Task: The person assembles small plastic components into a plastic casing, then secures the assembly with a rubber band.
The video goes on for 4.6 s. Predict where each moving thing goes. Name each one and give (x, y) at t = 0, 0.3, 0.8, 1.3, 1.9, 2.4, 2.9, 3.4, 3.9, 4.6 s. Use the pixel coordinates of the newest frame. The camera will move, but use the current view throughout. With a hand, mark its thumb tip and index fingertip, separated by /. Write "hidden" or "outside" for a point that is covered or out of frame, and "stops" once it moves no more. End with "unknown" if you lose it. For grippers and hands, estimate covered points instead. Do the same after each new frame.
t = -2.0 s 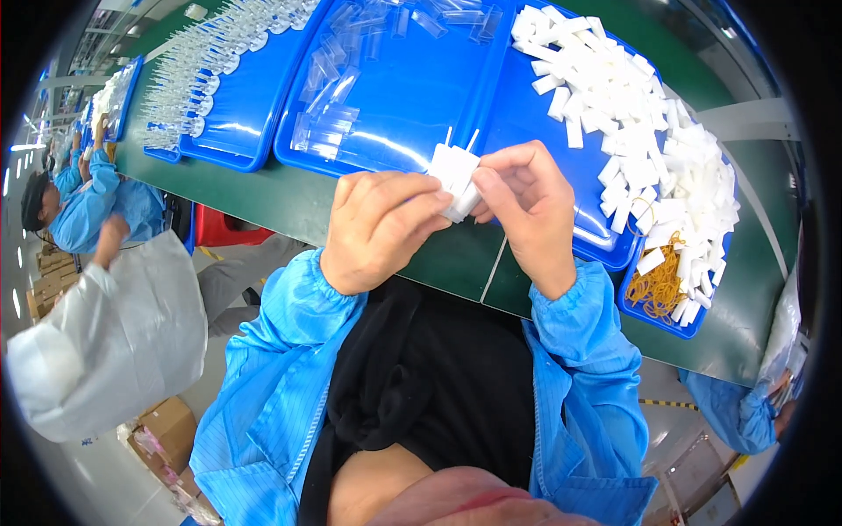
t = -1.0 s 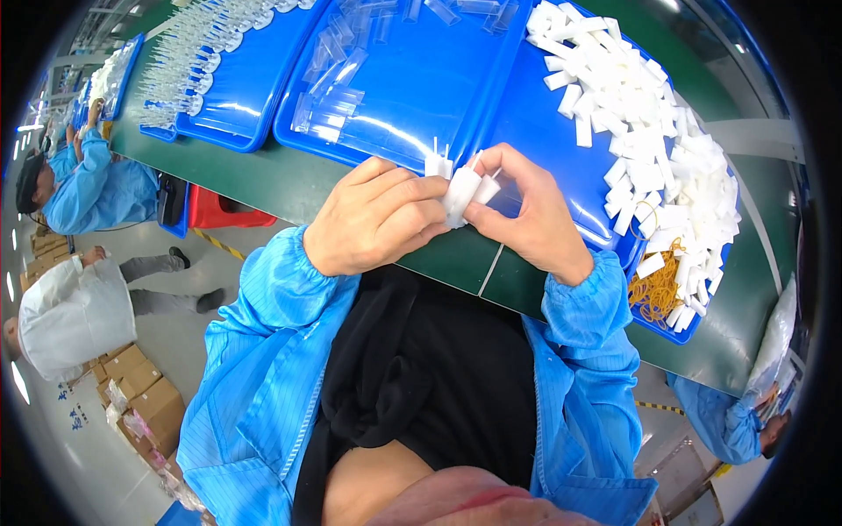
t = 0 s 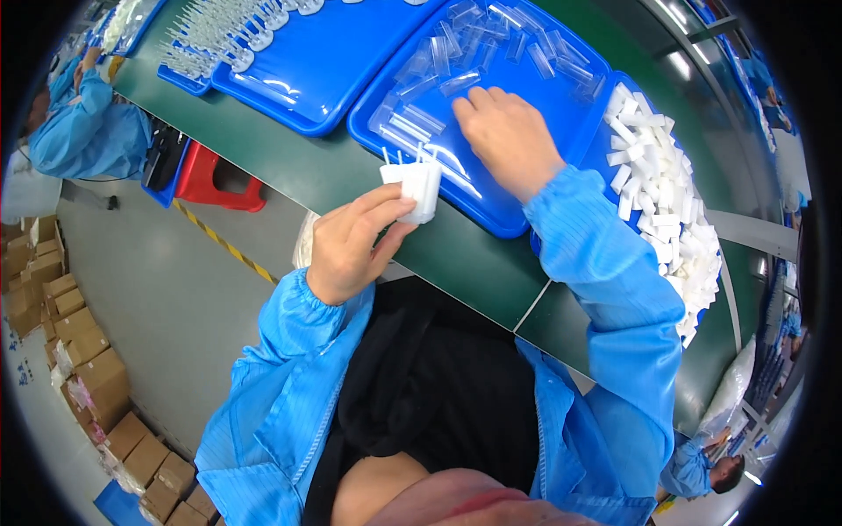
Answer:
white pronged plastic assembly: (413, 189) (481, 209) (537, 242) (542, 242) (537, 241) (532, 221) (541, 228) (553, 230) (546, 229) (504, 215)
clear plastic sleeve: hidden (553, 147) (581, 203) (580, 213) (568, 216) (573, 235) (578, 245) (560, 247) (549, 249) (512, 230)
left hand: (408, 218)/(408, 194) (457, 240)/(471, 218) (506, 269)/(533, 250) (509, 265)/(543, 244) (501, 260)/(537, 243) (528, 247)/(540, 212) (534, 254)/(557, 229) (535, 267)/(563, 222) (524, 262)/(555, 213) (501, 248)/(514, 212)
right hand: (478, 127)/(472, 113) (547, 148)/(545, 120) (589, 188)/(585, 164) (586, 198)/(583, 185) (564, 212)/(567, 199) (573, 227)/(585, 212) (576, 240)/(587, 226) (576, 243)/(586, 230) (538, 256)/(562, 238) (518, 243)/(532, 224)

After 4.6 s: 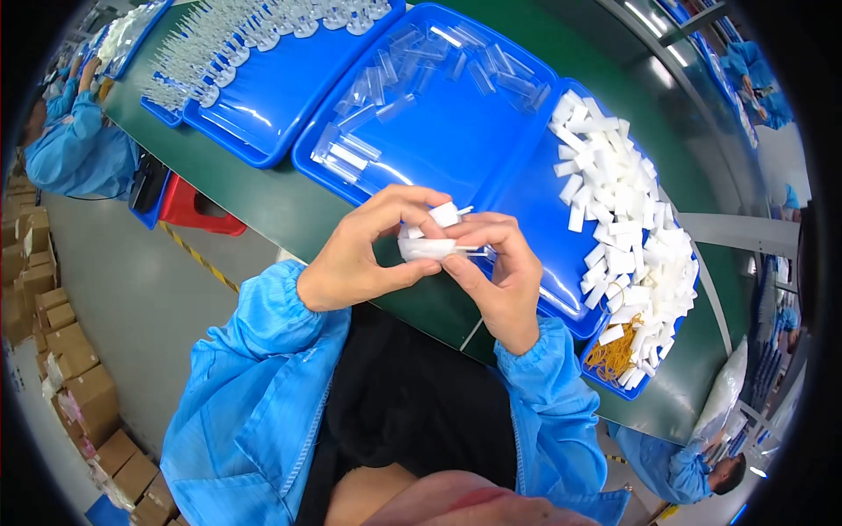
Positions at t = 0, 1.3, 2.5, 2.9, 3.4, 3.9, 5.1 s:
white pronged plastic assembly: (430, 234) (417, 213) (456, 226) (458, 229) (424, 228) (393, 212) (430, 229)
clear plastic sleeve: hidden (472, 212) (488, 236) (466, 243) (431, 232) hidden hidden
clear plastic sleeve: hidden hidden hidden hidden hidden (454, 126) (486, 231)
left hand: (431, 267)/(439, 231) (422, 236)/(421, 208) (424, 241)/(441, 208) (432, 250)/(445, 210) (420, 250)/(423, 217) (398, 232)/(392, 207) (429, 242)/(426, 218)
right hand: (446, 261)/(460, 242) (464, 216)/(493, 186) (494, 228)/(505, 217) (461, 248)/(482, 226) (472, 225)/(478, 204) (470, 133)/(468, 113) (480, 239)/(506, 217)

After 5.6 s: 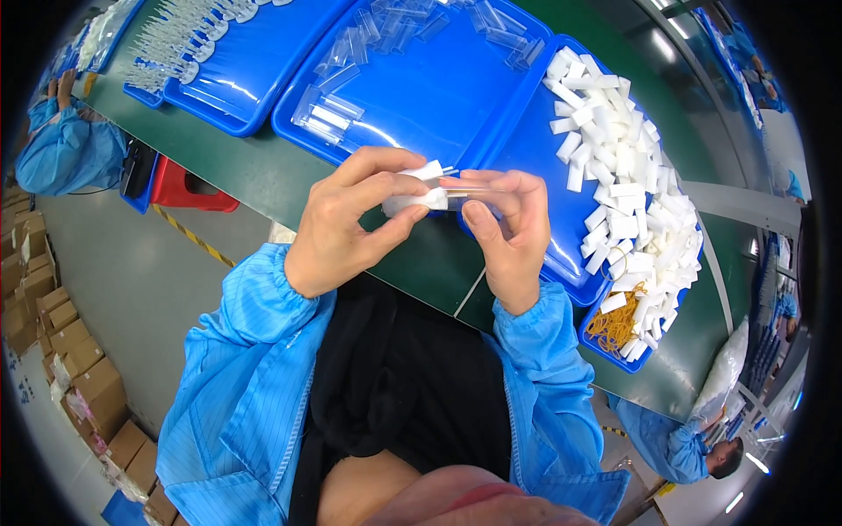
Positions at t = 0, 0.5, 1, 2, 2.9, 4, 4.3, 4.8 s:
white pronged plastic assembly: (420, 189) (424, 189) (420, 183) (444, 191) (441, 194) (360, 157) (362, 163) (394, 173)
clear plastic sleeve: (475, 197) (475, 204) (469, 198) (453, 203) (449, 198) hidden hidden hidden
clear plastic sleeve: hidden hidden hidden hidden hidden (441, 91) (451, 91) (482, 133)
left hand: (417, 210)/(427, 187) (419, 211)/(440, 187) (417, 205)/(430, 176) (409, 211)/(442, 182) (434, 216)/(437, 168) (366, 175)/(360, 147) (370, 183)/(362, 154) (400, 196)/(395, 166)
right hand: (463, 205)/(495, 184) (464, 210)/(492, 189) (464, 207)/(486, 182) (472, 200)/(485, 176) (450, 226)/(475, 205) (469, 90)/(446, 75) (439, 100)/(432, 77) (495, 121)/(484, 109)

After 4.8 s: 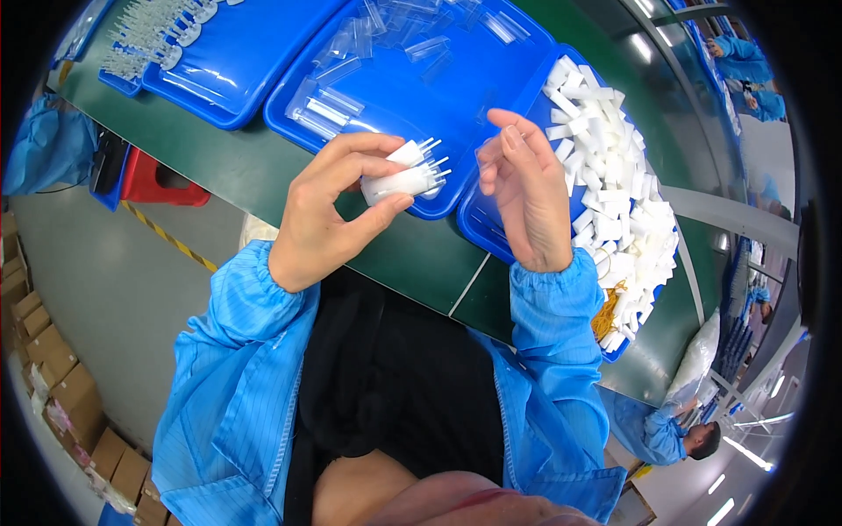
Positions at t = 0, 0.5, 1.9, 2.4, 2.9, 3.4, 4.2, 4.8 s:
white pronged plastic assembly: (400, 175) (420, 186) (433, 194) (439, 196) (435, 197) (431, 196) (454, 196) (454, 199)
clear plastic sleeve: (489, 139) (507, 181) (484, 194) (489, 192) (483, 195) (475, 201) (471, 199) (470, 213)
left hand: (405, 199)/(401, 168) (426, 206)/(423, 179) (436, 199)/(433, 182) (442, 202)/(439, 187) (437, 201)/(432, 189) (434, 199)/(435, 182) (421, 203)/(434, 176) (430, 219)/(427, 169)
right hand: (506, 130)/(491, 115) (542, 152)/(508, 129) (483, 193)/(488, 177) (488, 188)/(495, 175) (475, 190)/(487, 177) (472, 196)/(484, 183) (497, 185)/(499, 172) (461, 211)/(492, 191)

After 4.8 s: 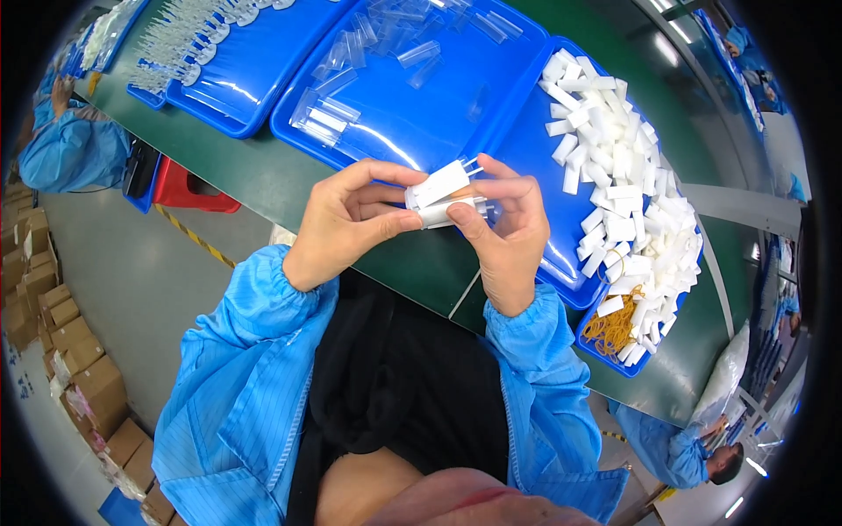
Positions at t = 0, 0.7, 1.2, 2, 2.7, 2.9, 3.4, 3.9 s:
white pronged plastic assembly: (441, 196) (409, 180) (372, 173) (405, 183) (419, 189) (415, 186) stops
clear plastic sleeve: (458, 210) (420, 192) hidden hidden hidden hidden hidden hidden
clear plastic sleeve: (479, 103) (475, 93) (474, 119) (509, 166) (485, 172) (466, 181) (468, 191) (464, 200)
left hand: (417, 216)/(415, 169) (409, 206)/(400, 173) (381, 200)/(368, 167) (406, 205)/(398, 175) (416, 212)/(410, 185) (416, 207)/(408, 182) (414, 209)/(414, 184) (411, 204)/(424, 182)
right hand: (448, 208)/(480, 187) (478, 99)/(484, 87) (438, 142)/(457, 120) (483, 169)/(495, 131) (500, 174)/(493, 145) (480, 186)/(477, 157) (459, 198)/(475, 175) (451, 208)/(464, 183)

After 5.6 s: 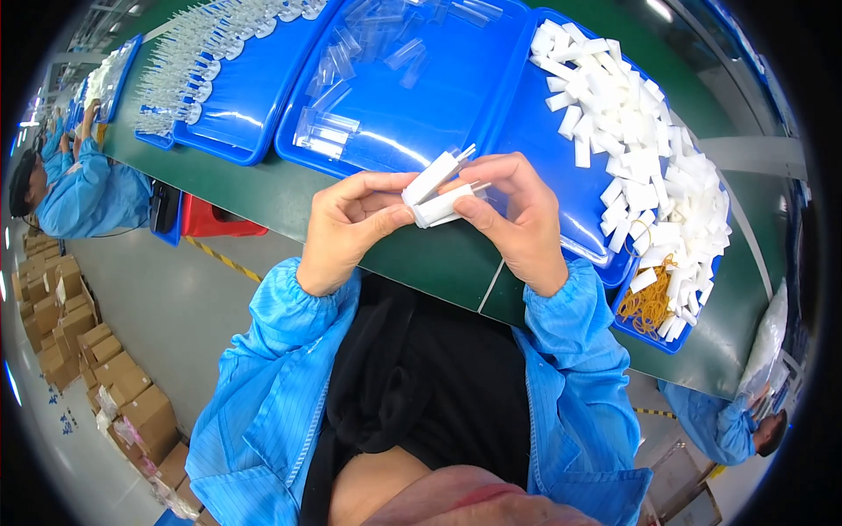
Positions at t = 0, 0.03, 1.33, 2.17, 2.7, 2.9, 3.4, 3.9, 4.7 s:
white pronged plastic assembly: (437, 195) (437, 193) (468, 222) (462, 189) (495, 243) (377, 142) (478, 207) (462, 240) (488, 204)
yellow rubber band: hidden hidden (640, 239) (523, 194) (477, 247) (480, 192) (502, 207) (493, 206) (478, 205)
left hand: (411, 216)/(411, 173) (414, 216)/(414, 170) (502, 263)/(488, 232) (510, 213)/(498, 199) (496, 282)/(499, 251) (426, 167)/(422, 154) (490, 226)/(488, 119) (490, 224)/(494, 249) (484, 237)/(477, 156)
right hand: (459, 202)/(466, 175) (459, 201)/(464, 175) (641, 238)/(660, 230) (544, 195)/(544, 178) (467, 294)/(458, 190) (599, 258)/(541, 210) (480, 269)/(526, 127) (491, 259)/(471, 242) (470, 229)/(501, 190)

